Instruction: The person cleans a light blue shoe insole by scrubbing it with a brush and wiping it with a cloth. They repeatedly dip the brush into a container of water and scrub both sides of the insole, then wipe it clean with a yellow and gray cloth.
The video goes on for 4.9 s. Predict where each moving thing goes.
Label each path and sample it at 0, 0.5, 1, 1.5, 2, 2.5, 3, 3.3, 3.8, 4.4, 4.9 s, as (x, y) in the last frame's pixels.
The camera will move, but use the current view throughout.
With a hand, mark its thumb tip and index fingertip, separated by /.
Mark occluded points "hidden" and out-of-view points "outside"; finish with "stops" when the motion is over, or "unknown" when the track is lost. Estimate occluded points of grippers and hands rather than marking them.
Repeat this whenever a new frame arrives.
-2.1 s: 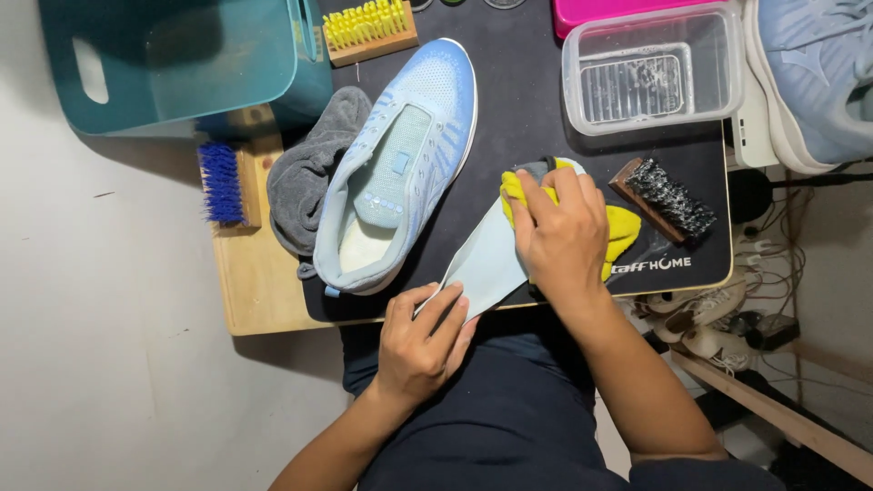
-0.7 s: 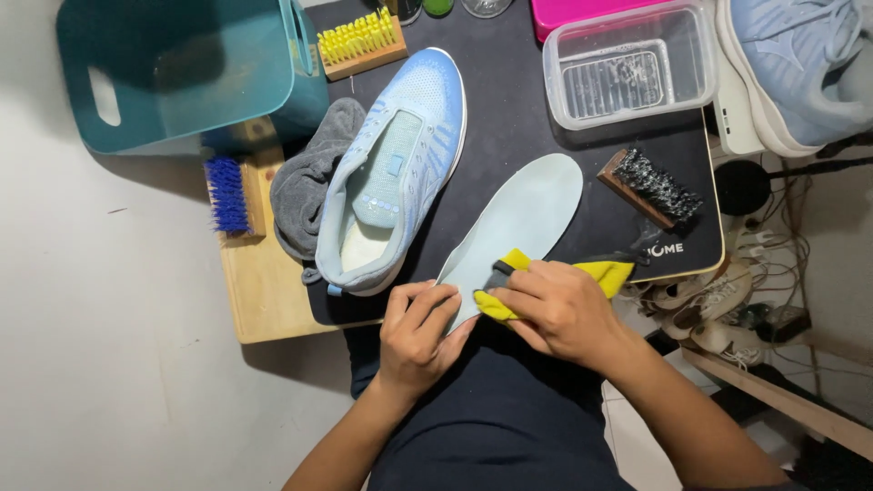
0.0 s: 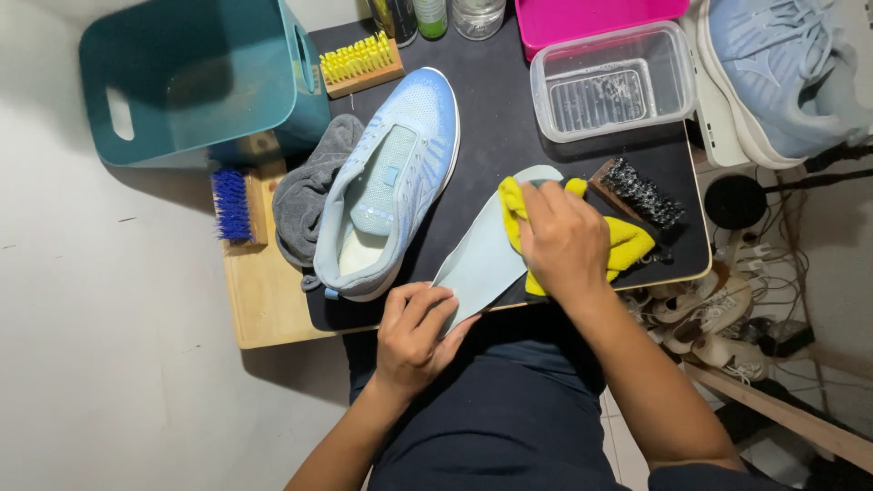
light blue insole: (487, 252) (497, 226) (497, 226) (497, 226) (498, 231) (510, 269) (513, 266) (519, 261) (512, 244) (512, 241) (525, 240)
yellow and gray cloth: (580, 232) (489, 300) (220, 328) (277, 277) stops
black-bristled wooden brush: (637, 195) (637, 195) (637, 195) (692, 203) (662, 229) (562, 280) (607, 246) (615, 230) (577, 254) (534, 288) (552, 284)
left hand: (476, 310)/(456, 302) (509, 346)/(453, 305) (207, 345)/(178, 341) (278, 324)/(261, 293) (485, 286)/(503, 253) (487, 308)/(509, 299) (507, 306)/(510, 287) (513, 305)/(508, 287) (511, 294)/(506, 275) (507, 291)/(505, 272) (507, 292)/(505, 268)
right hand: (524, 212)/(527, 191) (505, 349)/(496, 314) (641, 218)/(733, 179) (693, 219)/(737, 202) (743, 234)/(689, 203) (530, 284)/(535, 257) (554, 249)/(569, 229) (579, 232)/(587, 214) (536, 263)/(546, 249) (512, 293)/(525, 274) (529, 286)/(538, 260)

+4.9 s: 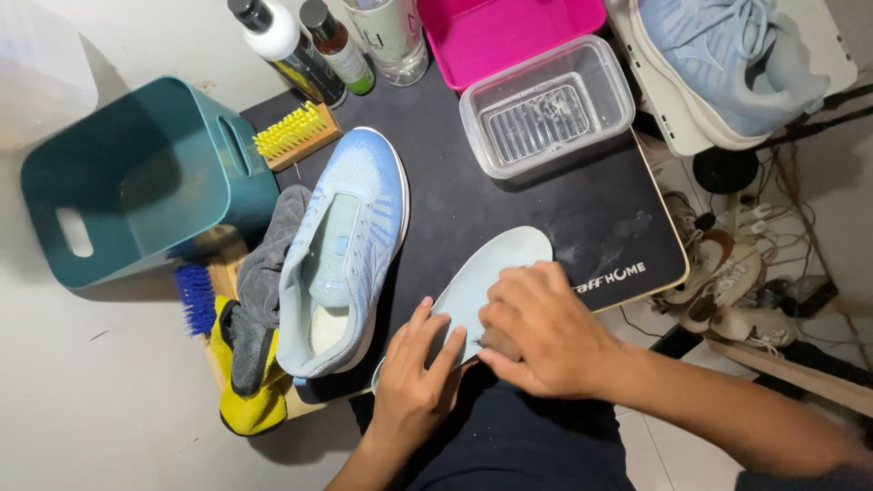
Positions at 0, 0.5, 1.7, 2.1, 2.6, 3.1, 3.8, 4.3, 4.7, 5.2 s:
light blue insole: (467, 303) (471, 303) (463, 300) (468, 303) (468, 305) (458, 312) (453, 307) (468, 310) (471, 303) (474, 286)
black-bristled wooden brush: (516, 327) (529, 116) (542, 227) (535, 286) (530, 287) (503, 276) (497, 302) (547, 291) (566, 239) (470, 340)
left hand: (465, 352)/(458, 328) (470, 354)/(458, 329) (462, 347)/(454, 329) (461, 349)/(454, 331) (465, 354)/(453, 336) (444, 363)/(436, 342) (442, 359)/(434, 348) (445, 363)/(436, 349) stops
right hand: (485, 344)/(490, 314) (498, 138)/(519, 114) (509, 265)/(504, 237) (496, 309)/(495, 286) (486, 326)/(488, 305) (463, 290)/(471, 277) (462, 306)/(475, 296) (500, 326)/(514, 315) (499, 284)/(516, 272) (446, 350)/(469, 341)

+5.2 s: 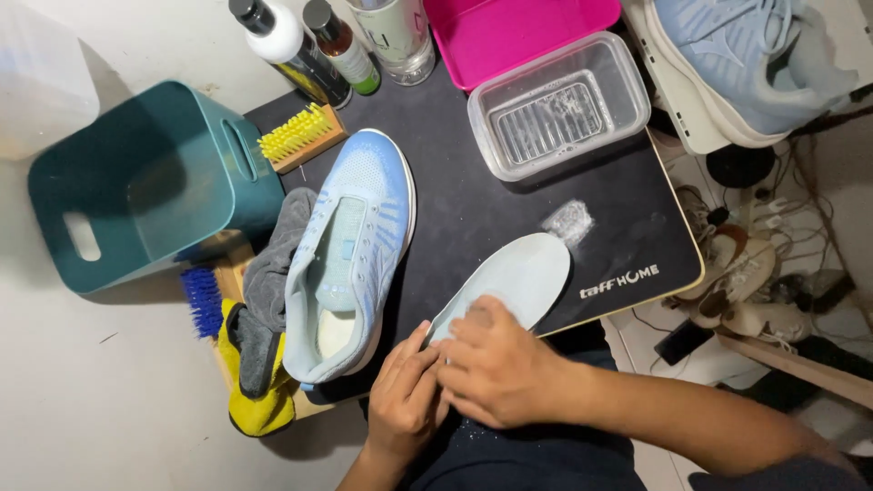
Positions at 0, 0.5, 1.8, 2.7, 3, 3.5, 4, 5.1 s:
light blue insole: (484, 295) (479, 320) (483, 325) (485, 330) (488, 330) (482, 338) (482, 338) (456, 336)
yellow and gray cloth: (256, 367) (256, 367) (256, 367) (256, 367) (256, 367) (260, 353) outside (508, 264)
black-bristled wooden brush: (480, 352) (549, 276) (526, 356) (591, 236) (655, 206) (692, 251) (666, 249) (666, 249)
left hand: (453, 378)/(445, 361) (457, 379)/(447, 362) (454, 383)/(448, 369) (455, 389)/(446, 379) (477, 423)/(440, 391) (278, 401)/(240, 368) outside (420, 380)/(410, 338)
right hand: (455, 362)/(479, 352) (490, 317)/(509, 309) (485, 382)/(508, 367) (540, 247)/(569, 248) (641, 237)/(673, 200) (655, 270)/(733, 253) outside/(529, 453) (514, 293)/(500, 247)

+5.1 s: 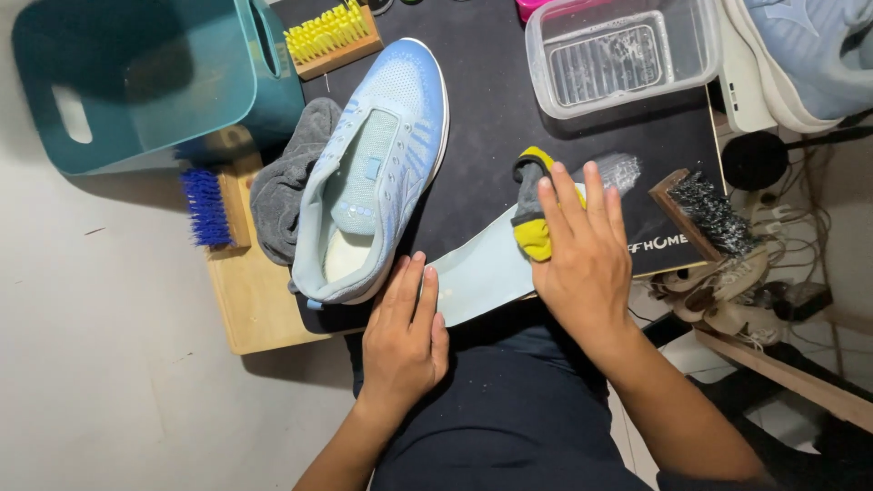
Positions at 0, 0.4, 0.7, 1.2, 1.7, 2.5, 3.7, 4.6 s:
light blue insole: (480, 273) (483, 273) (486, 270) (499, 266) (473, 245) (492, 254) (498, 233) (489, 278)
yellow and gray cloth: (536, 211) (574, 194) (581, 231) (497, 338) (543, 384) (597, 379) (242, 286) (242, 286)
black-bristled wooden brush: (701, 214) (701, 214) (701, 214) (701, 214) (701, 214) (701, 214) (702, 226) (569, 282)
left hand: (437, 312)/(433, 268) (434, 319)/(429, 273) (433, 319)/(428, 275) (444, 317)/(435, 281) (454, 319)/(456, 313) (459, 304)/(454, 258) (251, 326)/(216, 296) (461, 341)/(485, 311)
right hand: (544, 238)/(540, 186) (573, 219)/(592, 167) (574, 263)/(591, 216) (505, 370)/(495, 327) (545, 401)/(522, 351) (611, 379)/(591, 371) (687, 248)/(734, 234) (568, 312)/(557, 271)

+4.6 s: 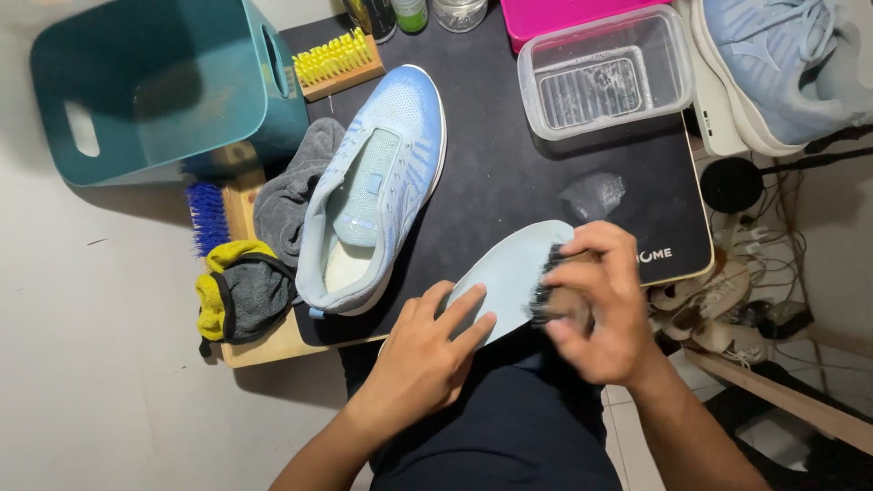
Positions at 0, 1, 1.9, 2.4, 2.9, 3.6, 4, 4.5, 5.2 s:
light blue insole: (488, 288) (478, 303) (489, 285) (488, 286) (481, 282) (493, 282) (553, 250) (548, 190) (537, 189)
black-bristled wooden brush: (566, 289) (541, 259) (559, 287) (589, 239) (526, 310) (637, 233) (723, 261) (690, 279) (652, 231)
left hand: (463, 347)/(486, 317) (475, 339)/(469, 330) (461, 314)/(472, 310) (459, 314)/(470, 311) (465, 321)/(474, 312) (473, 314)/(476, 321) (544, 271)/(541, 275) (519, 229)/(544, 203) (569, 265)/(555, 232)
right hand: (567, 314)/(556, 276) (499, 271)/(509, 244) (520, 316)/(532, 296) (542, 258)/(564, 244) (494, 330)/(504, 304) (605, 243)/(615, 225) (723, 259)/(706, 248) (667, 287)/(670, 269) (593, 271)/(603, 251)

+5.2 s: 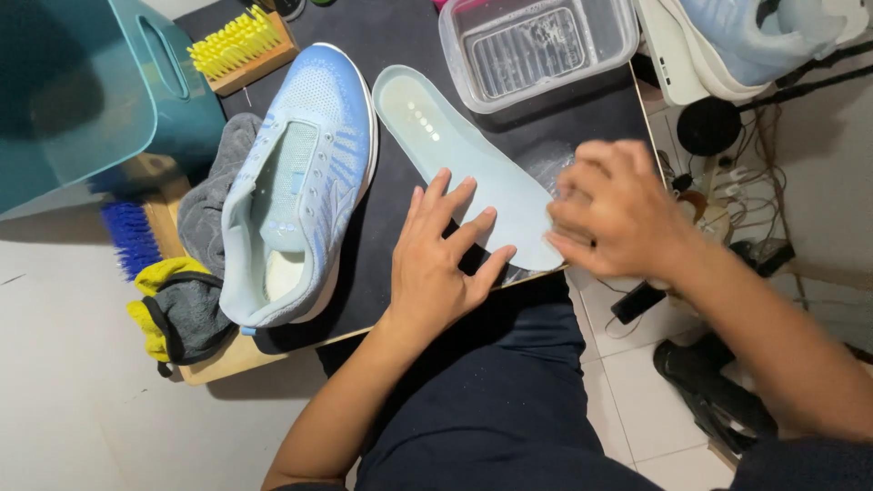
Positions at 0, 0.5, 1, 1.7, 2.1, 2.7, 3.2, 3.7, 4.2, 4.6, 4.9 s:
light blue insole: (472, 170) (470, 169) (473, 166) (476, 168) (482, 178) (487, 192) (487, 192) (464, 162) (473, 185) (475, 191) (476, 191)
yellow and gray cloth: (180, 312) (180, 312) (180, 312) (180, 312) (180, 312) (186, 311) (334, 467) (455, 194) (556, 242) (507, 281) (493, 251)
black-bristled wooden brush: (596, 205) (574, 232) (548, 277) (540, 277) (611, 170) (648, 180) stops
left hand: (512, 251)/(493, 217) (511, 246)/(494, 213) (511, 243)/(494, 212) (512, 246)/(495, 214) (513, 253)/(495, 219) (218, 328)/(157, 306) (272, 486)/outside (459, 236)/(449, 184) (450, 229)/(441, 172) (444, 233)/(442, 179) (431, 238)/(439, 184)
right hand: (539, 253)/(549, 230) (524, 262)/(535, 235) (517, 304)/(518, 283) (510, 308)/(523, 285) (614, 163)/(605, 163) (723, 181)/(692, 173) outside/(548, 426) (477, 223)/(460, 184) (561, 261)/(565, 227) (514, 300)/(509, 269) (468, 252)/(455, 221)

